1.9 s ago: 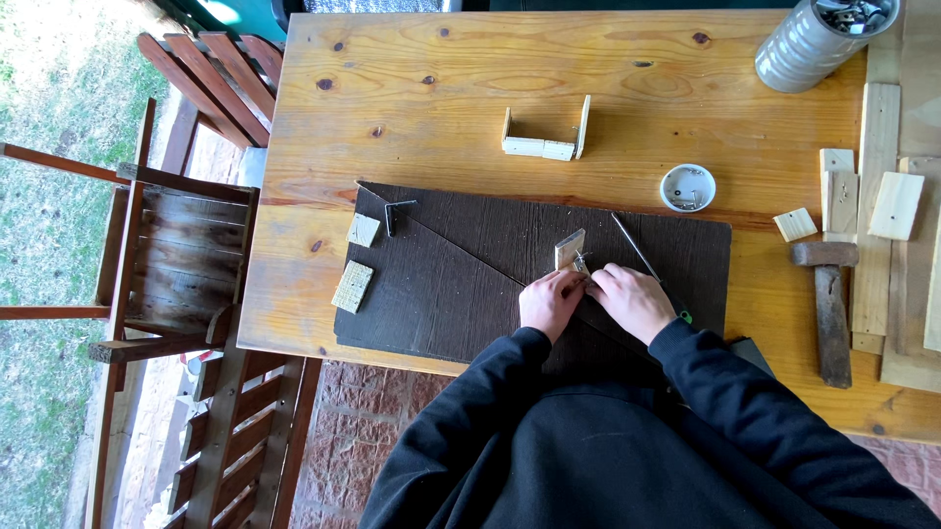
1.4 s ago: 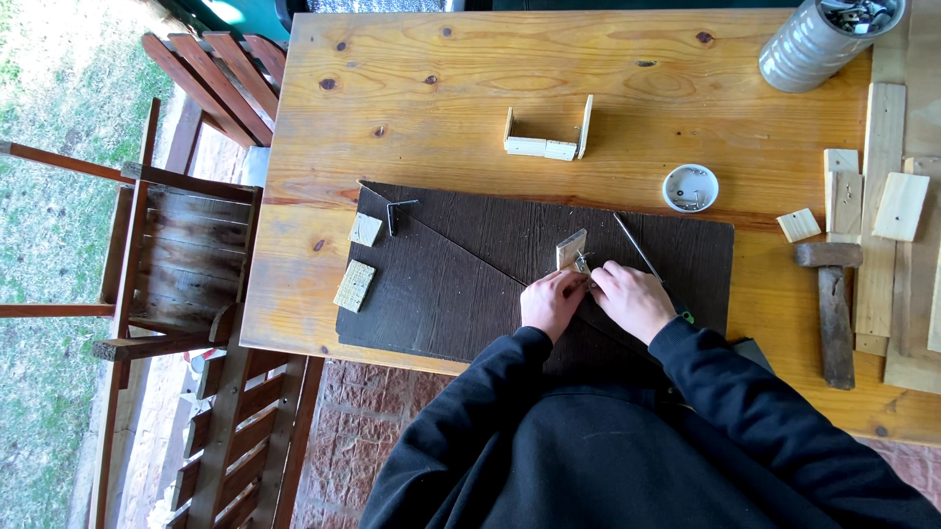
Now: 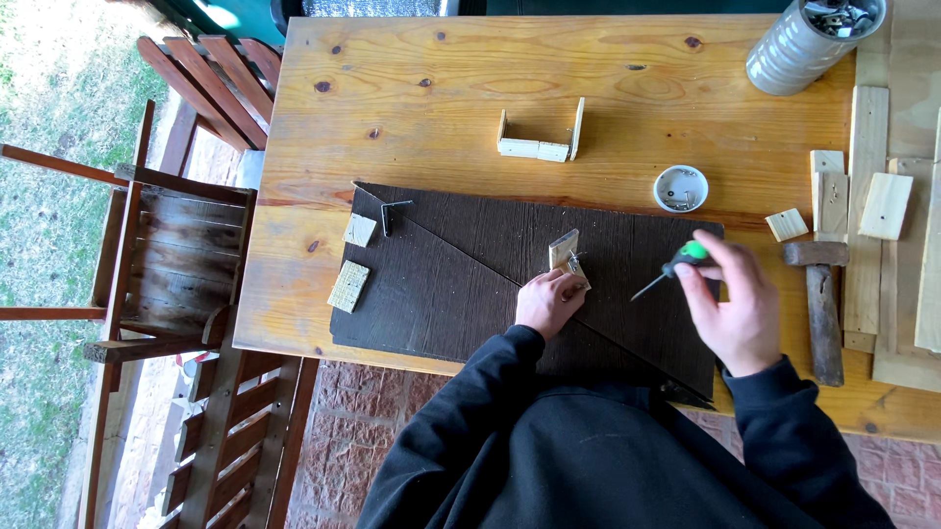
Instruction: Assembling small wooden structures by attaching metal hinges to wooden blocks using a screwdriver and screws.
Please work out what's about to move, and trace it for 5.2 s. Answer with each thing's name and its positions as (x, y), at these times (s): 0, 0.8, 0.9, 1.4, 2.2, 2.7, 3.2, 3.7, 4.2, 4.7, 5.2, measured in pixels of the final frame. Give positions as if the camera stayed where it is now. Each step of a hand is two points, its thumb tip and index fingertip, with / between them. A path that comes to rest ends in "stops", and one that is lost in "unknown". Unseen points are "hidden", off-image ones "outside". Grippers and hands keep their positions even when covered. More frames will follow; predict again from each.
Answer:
green and black screwdriver: (670, 267) (612, 274) (612, 273) (595, 280) (587, 290) (594, 283) (601, 277) (606, 280) (604, 283) (592, 285) (592, 293)
right hand: (683, 269)/(697, 237) (620, 284)/(623, 253) (619, 286)/(623, 254) (601, 289)/(590, 264) (593, 302)/(571, 274) (590, 310)/(575, 282) (602, 283)/(595, 246) (607, 283)/(605, 263) (612, 288)/(600, 261) (601, 290)/(573, 273) (586, 305)/(582, 277)

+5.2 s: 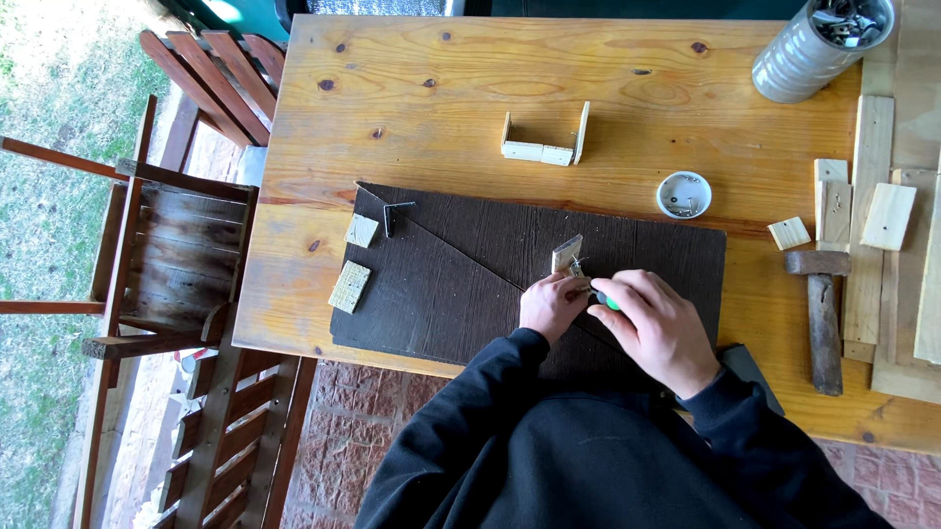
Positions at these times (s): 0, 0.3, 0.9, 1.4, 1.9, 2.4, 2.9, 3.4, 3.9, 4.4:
green and black screwdriver: (598, 297) (598, 295) (598, 292) (610, 292) (616, 282) (614, 286) (613, 284) (620, 279) stops
right hand: (592, 309)/(589, 281) (603, 303)/(585, 284) (608, 296)/(589, 282) (610, 299)/(603, 277) (602, 291)/(619, 271) (623, 294)/(604, 267) (608, 289)/(609, 255) (634, 280)/(614, 263) (636, 285)/(608, 261) (629, 280)/(621, 251)

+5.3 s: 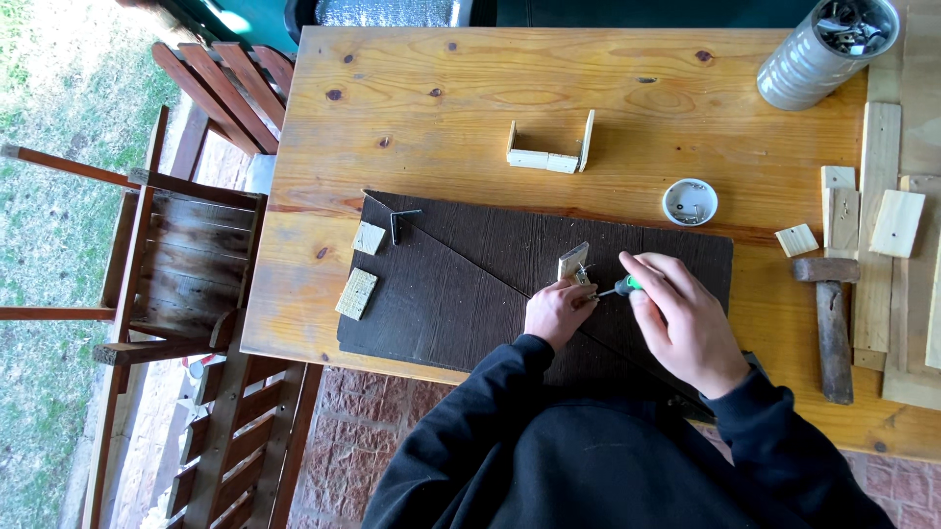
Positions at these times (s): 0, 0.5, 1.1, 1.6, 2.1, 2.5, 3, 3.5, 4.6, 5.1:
green and black screwdriver: (622, 287) (623, 287) (621, 288) (626, 286) (630, 281) (627, 278) (633, 281) (620, 289) (661, 293) (658, 260)
right hand: (632, 291)/(615, 258) (619, 293)/(626, 267) (626, 296)/(624, 272) (630, 285)/(619, 257) (637, 280)/(639, 261) (640, 279)/(620, 247) (630, 283)/(641, 256) (623, 298)/(616, 273) (661, 313)/(670, 293) (594, 272)/(579, 227)

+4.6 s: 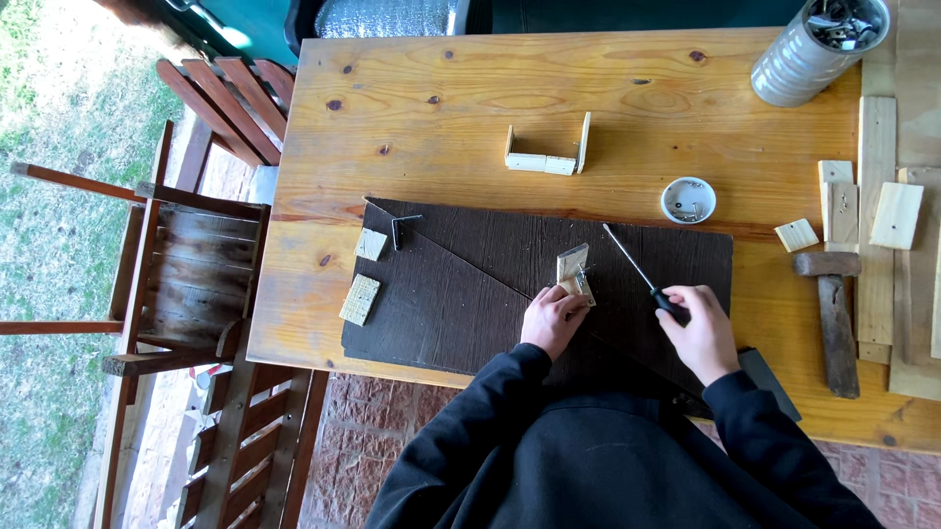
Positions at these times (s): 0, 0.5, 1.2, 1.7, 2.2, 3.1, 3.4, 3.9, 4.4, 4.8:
green and black screwdriver: (654, 291) (672, 267) stops
L-shaped wooden assembly with bracket: (575, 275) (576, 277) (580, 283) (567, 315) (556, 313) (521, 224) (481, 130) (509, 100) (523, 100) (541, 111)
left hand: (588, 309)/(588, 300) (585, 313)/(588, 301) (579, 308)/(567, 300) (526, 269)/(555, 277) (536, 287)/(539, 278) (512, 227)/(514, 226) (484, 148)/(484, 134) (489, 106)/(495, 109) (518, 91)/(516, 71) (522, 96)/(534, 89)
right hand: (658, 312)/(667, 292) (590, 273)/(573, 229) (589, 274)/(578, 268) (580, 319)/(562, 314) (565, 326)/(560, 304) (530, 234)/(510, 222) (559, 252)/(547, 235) (610, 302)/(603, 288) (597, 298)/(589, 285) (602, 300)/(594, 286)

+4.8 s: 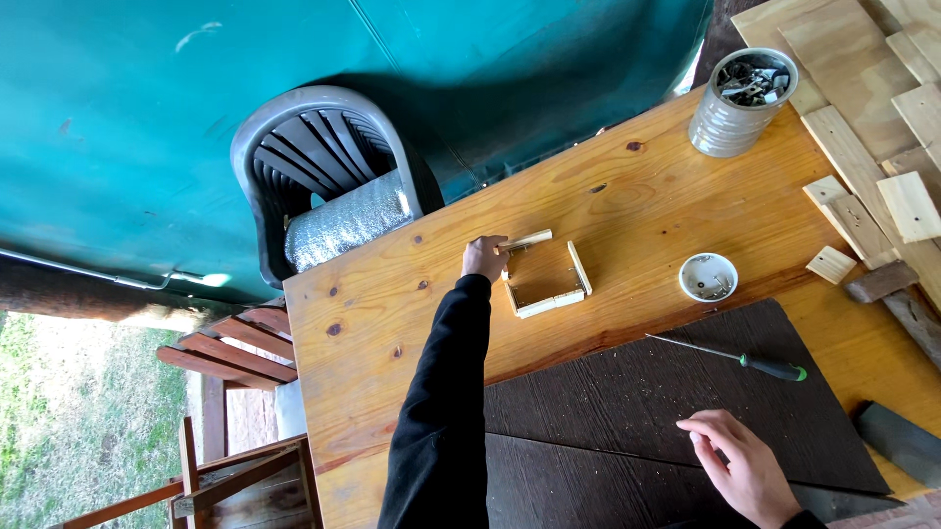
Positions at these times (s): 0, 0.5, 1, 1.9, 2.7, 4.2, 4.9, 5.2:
metal angle bracket: (440, 415) (440, 415) (440, 415) (453, 408) (605, 469) (614, 448) (654, 449) (651, 450)
rectangular wooden block: (438, 514) (438, 514) (438, 514) (438, 514) (438, 514) (502, 464) (612, 434) (626, 446)
left hand: (501, 252)/(507, 239) (508, 250)/(501, 238) (516, 381)/(520, 368) (438, 430)/(438, 423) (611, 481)/(601, 490) (522, 491)/(486, 463) (603, 459)/(598, 432) (616, 473)/(607, 444)
right hand: (696, 438)/(679, 426) (692, 438)/(675, 428) (676, 451)/(660, 441) (668, 515)/(651, 507) (629, 520)/(616, 513) (630, 492)/(623, 487) (658, 472)/(647, 429) (653, 468)/(644, 437)

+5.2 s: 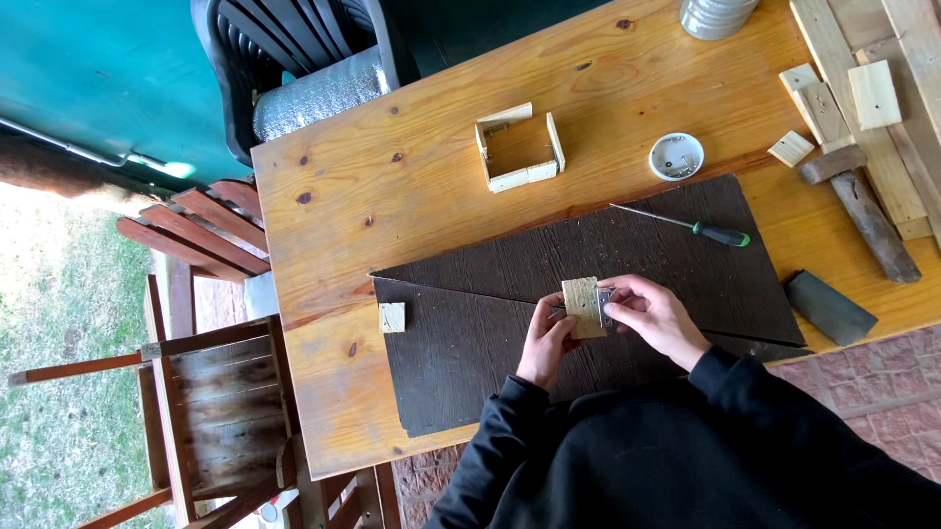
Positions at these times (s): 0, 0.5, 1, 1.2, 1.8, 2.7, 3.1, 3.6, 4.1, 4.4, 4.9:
metal angle bracket: (606, 306) (609, 306) (612, 295) (612, 295) (593, 301) (619, 340) hidden hidden hidden (585, 287) (584, 286)
rectangular wooden block: (584, 307) (579, 307) (569, 314) (586, 315) (573, 315) (581, 328) (604, 273) (590, 276) stops
left hand: (572, 320)/(568, 298) (565, 311)/(564, 297) (571, 314)/(558, 298) (580, 317)/(574, 300) (569, 309)/(564, 300) (581, 314)/(587, 298) (583, 306)/(585, 277) (586, 300)/(587, 292) (572, 293)/(579, 276) (570, 292)/(574, 277) (569, 290)/(571, 272)
right hand: (606, 309)/(602, 286) (608, 307)/(607, 285) (611, 293)/(613, 281) (605, 294)/(611, 285) (600, 308)/(598, 290) (596, 330)/(594, 319) (611, 288)/(618, 285) (603, 295)/(612, 302) (602, 293)/(603, 289) stops

